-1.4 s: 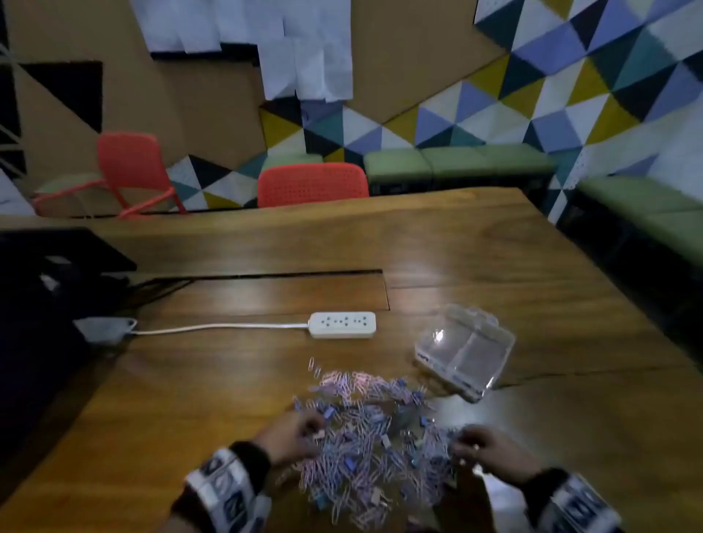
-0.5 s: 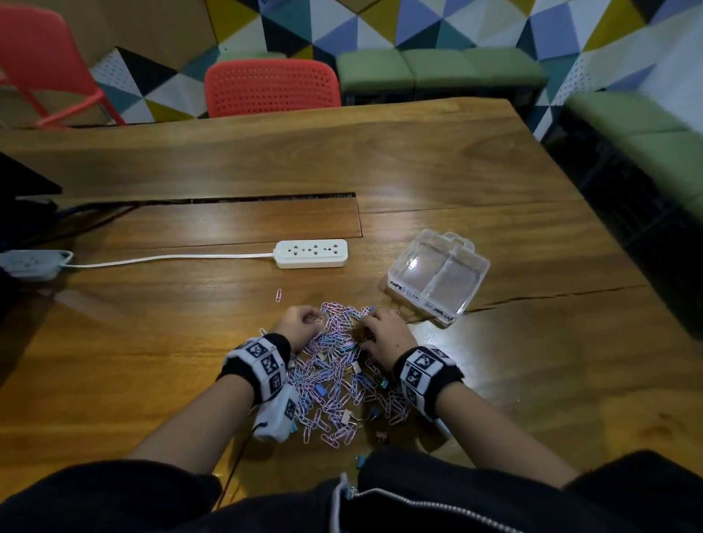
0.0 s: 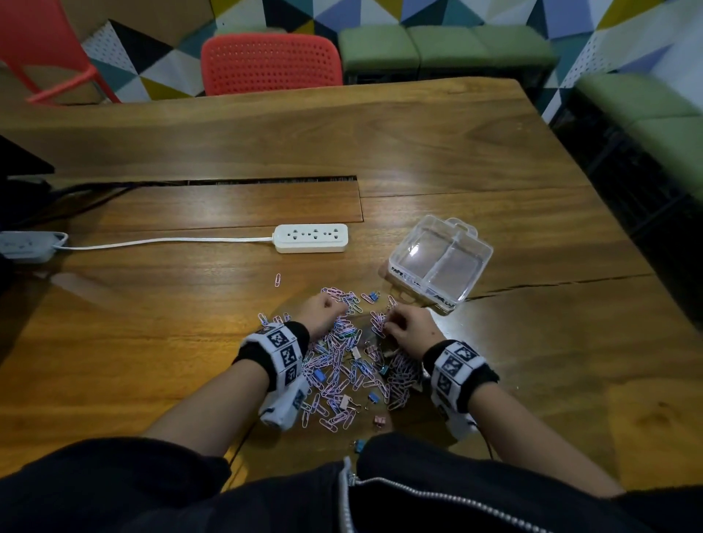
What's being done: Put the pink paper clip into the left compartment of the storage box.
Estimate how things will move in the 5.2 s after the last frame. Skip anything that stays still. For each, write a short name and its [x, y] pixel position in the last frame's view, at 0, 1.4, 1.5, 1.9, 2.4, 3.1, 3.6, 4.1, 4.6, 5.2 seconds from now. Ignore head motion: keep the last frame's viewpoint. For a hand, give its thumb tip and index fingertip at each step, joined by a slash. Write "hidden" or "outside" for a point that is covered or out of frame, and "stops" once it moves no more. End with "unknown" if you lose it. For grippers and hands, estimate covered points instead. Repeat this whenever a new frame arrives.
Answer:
bunch of pink and blue paper clips: hidden hidden hidden hidden [338, 332] [344, 341] [349, 348] hidden hidden [349, 336]
bunch of pink and blue paper clips: hidden [392, 311] [403, 313] [430, 342] [427, 345] [423, 348] [423, 352] [422, 356] [422, 360] [426, 302]
left hand: [346, 303]/[339, 313] [345, 308]/[360, 314] [349, 303]/[353, 313] [359, 326]/[345, 324] [342, 320]/[349, 321] [372, 365]/[366, 358] [355, 334]/[355, 342] [378, 359]/[364, 360] [368, 380]/[356, 376] [365, 309]/[369, 318]
right hand: [385, 320]/[384, 320] [401, 316]/[391, 309] [411, 316]/[405, 304] [427, 325]/[417, 325] [394, 365]/[399, 351] [419, 334]/[406, 335] [382, 387]/[395, 358] [399, 358]/[403, 362] [412, 339]/[408, 352] [395, 378]/[401, 362]

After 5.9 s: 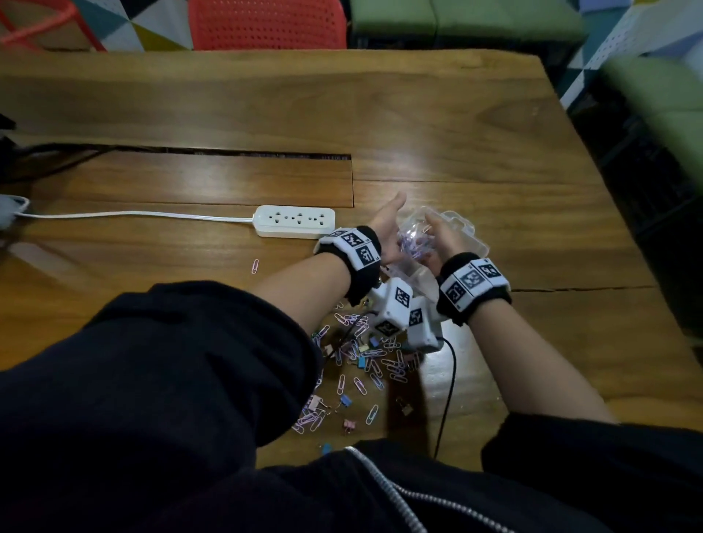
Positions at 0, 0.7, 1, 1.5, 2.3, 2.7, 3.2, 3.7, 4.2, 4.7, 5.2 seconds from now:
bunch of pink and blue paper clips: [409, 240] [406, 253] stops
bunch of pink and blue paper clips: hidden hidden hidden hidden hidden [329, 314] [339, 319] [349, 323] [361, 348] [358, 346] [356, 345]
small bunch of paper clips: hidden hidden hidden hidden hidden [399, 338] [412, 353] [410, 352] [408, 351] hidden hidden
left hand: [409, 193]/[406, 226] [381, 276]/[375, 249] [390, 292]/[368, 258] [375, 307]/[374, 294] [358, 291]/[348, 299] [334, 313]/[343, 302] [360, 317]/[359, 307] [355, 314]/[356, 316] [374, 334]/[374, 332] [382, 362]/[377, 333] [378, 323]/[371, 338]
right hand: [423, 212]/[412, 226] [408, 255]/[414, 245] [412, 286]/[400, 281] [390, 342]/[388, 320] [383, 345]/[390, 348] [384, 347]/[391, 333] [407, 317]/[409, 340] [390, 360]/[396, 350] [407, 359]/[399, 348] [406, 366]/[420, 366] [418, 356]/[423, 355]

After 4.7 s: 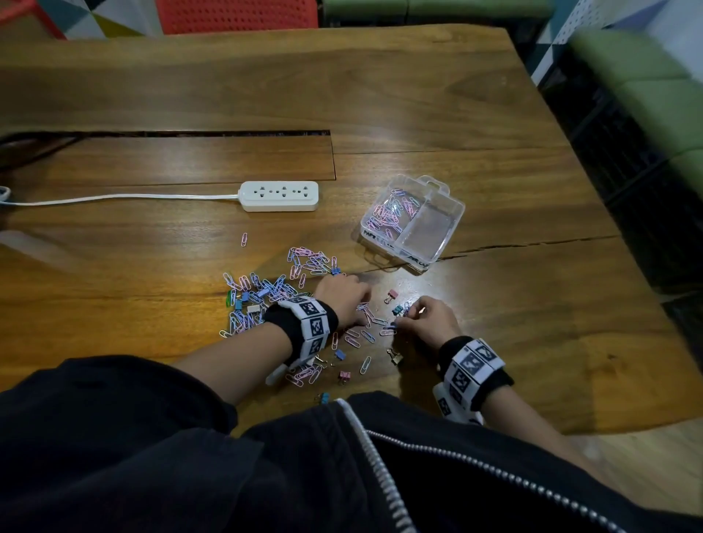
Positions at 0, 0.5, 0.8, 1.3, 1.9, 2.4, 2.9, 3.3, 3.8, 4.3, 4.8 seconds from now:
bunch of pink and blue paper clips: [349, 303] [346, 301] [345, 300] [349, 298] [355, 295] [351, 299] [346, 304] [343, 308] [339, 307] [334, 307] [324, 308]
small bunch of paper clips: hidden hidden hidden hidden [420, 327] hidden hidden hidden [400, 312] hidden hidden
left hand: [372, 318]/[366, 293] [366, 281]/[361, 296] [357, 285]/[360, 289] [382, 316]/[360, 298] [361, 288]/[363, 293] [367, 295]/[367, 311] [364, 312]/[354, 314] [365, 299]/[362, 303] [373, 328]/[365, 314] [354, 295]/[356, 293] [361, 330]/[357, 314]
right hand: [395, 320]/[408, 318] [405, 310]/[410, 309] [410, 311]/[411, 311] [409, 323]/[410, 321] [411, 304]/[418, 322] [417, 309]/[413, 320] [389, 307]/[395, 324] [388, 333]/[388, 333] [403, 310]/[394, 305] [374, 302]/[384, 316] [386, 319]/[386, 321]

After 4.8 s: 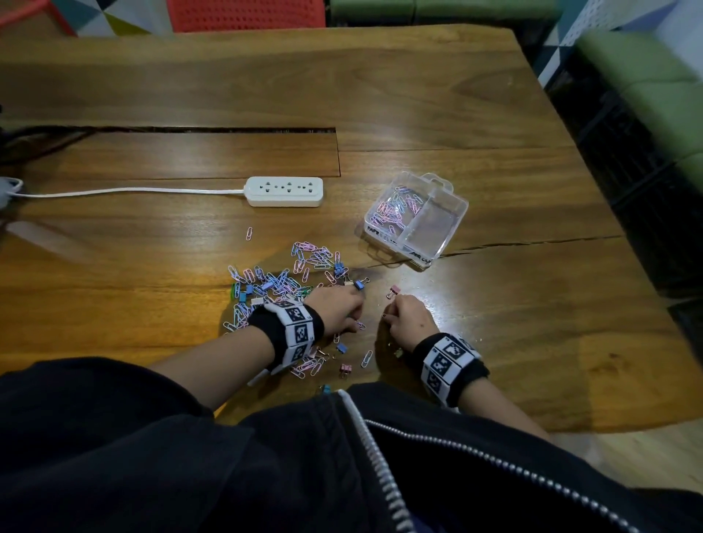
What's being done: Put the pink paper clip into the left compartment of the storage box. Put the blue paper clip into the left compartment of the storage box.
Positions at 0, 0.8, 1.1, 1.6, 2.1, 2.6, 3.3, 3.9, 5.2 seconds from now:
bunch of pink and blue paper clips: [327, 301] [312, 303] hidden hidden hidden hidden [313, 314] hidden hidden
small bunch of paper clips: hidden [391, 317] hidden hidden hidden [378, 336] [386, 311] hidden hidden
left hand: [363, 324]/[359, 308] [327, 283]/[321, 292] [340, 303]/[324, 306] [339, 300]/[331, 307] [347, 315]/[336, 326] [339, 334]/[326, 331] [324, 306]/[322, 306] [350, 313]/[337, 302] [348, 303]/[336, 301]
right hand: [388, 313]/[388, 316] [369, 292]/[377, 303] [354, 316]/[362, 305] [354, 316]/[361, 321] [371, 332]/[372, 319] [372, 344]/[361, 332] [368, 318]/[368, 310] [364, 349]/[365, 340] [378, 305]/[374, 305]

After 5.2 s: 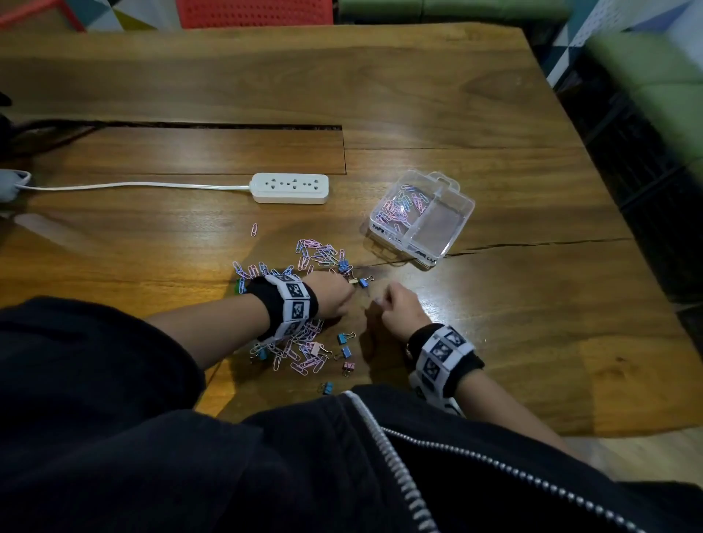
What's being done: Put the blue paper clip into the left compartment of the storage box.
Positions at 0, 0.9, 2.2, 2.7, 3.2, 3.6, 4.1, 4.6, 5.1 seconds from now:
bunch of pink and blue paper clips: hidden [395, 217] hidden [419, 204] stops
handful of pink and blue paper clips: hidden hidden hidden [296, 249] hidden hidden hidden hidden [276, 264]
left hand: [352, 301]/[340, 299] [390, 168]/[399, 182] [323, 260]/[325, 260] [301, 236]/[313, 237] [269, 231]/[257, 234] [281, 252]/[281, 246] [275, 241]/[265, 234] [320, 283]/[304, 277] [291, 253]/[284, 256]
right hand: [382, 304]/[378, 304] [403, 188]/[398, 188] [378, 218]/[378, 207] [356, 224]/[358, 226] [382, 259]/[379, 243] [348, 261]/[350, 262] [358, 253]/[365, 249] [345, 274]/[344, 265] [340, 282]/[345, 276]

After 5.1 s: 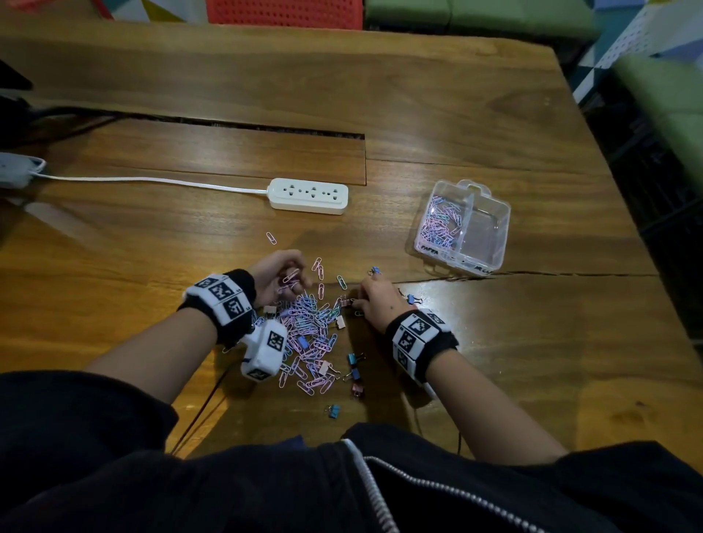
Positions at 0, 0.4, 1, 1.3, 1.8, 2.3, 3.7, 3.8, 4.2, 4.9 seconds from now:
pink paper clip: [271, 237] [281, 243] [296, 251] hidden hidden hidden hidden hidden hidden hidden
handful of pink and blue paper clips: [290, 277] [296, 273] [305, 268] [309, 266] hidden hidden [310, 292] [317, 293] [315, 293] [311, 294]
left hand: [306, 266]/[299, 269] [278, 231]/[269, 245] [301, 244]/[300, 247] [310, 255]/[312, 247] [331, 244]/[322, 256] [330, 270]/[325, 279] [320, 282]/[324, 283] [327, 279]/[336, 285] [349, 316]/[335, 298] [322, 283]/[320, 284]
right hand: [354, 299]/[359, 293] [407, 273]/[398, 262] [359, 314]/[366, 303] [366, 314]/[365, 312] [392, 263]/[395, 275] [376, 281]/[383, 287] [367, 289]/[365, 279] [378, 289]/[373, 278] [380, 306]/[372, 302] [341, 344]/[332, 327]

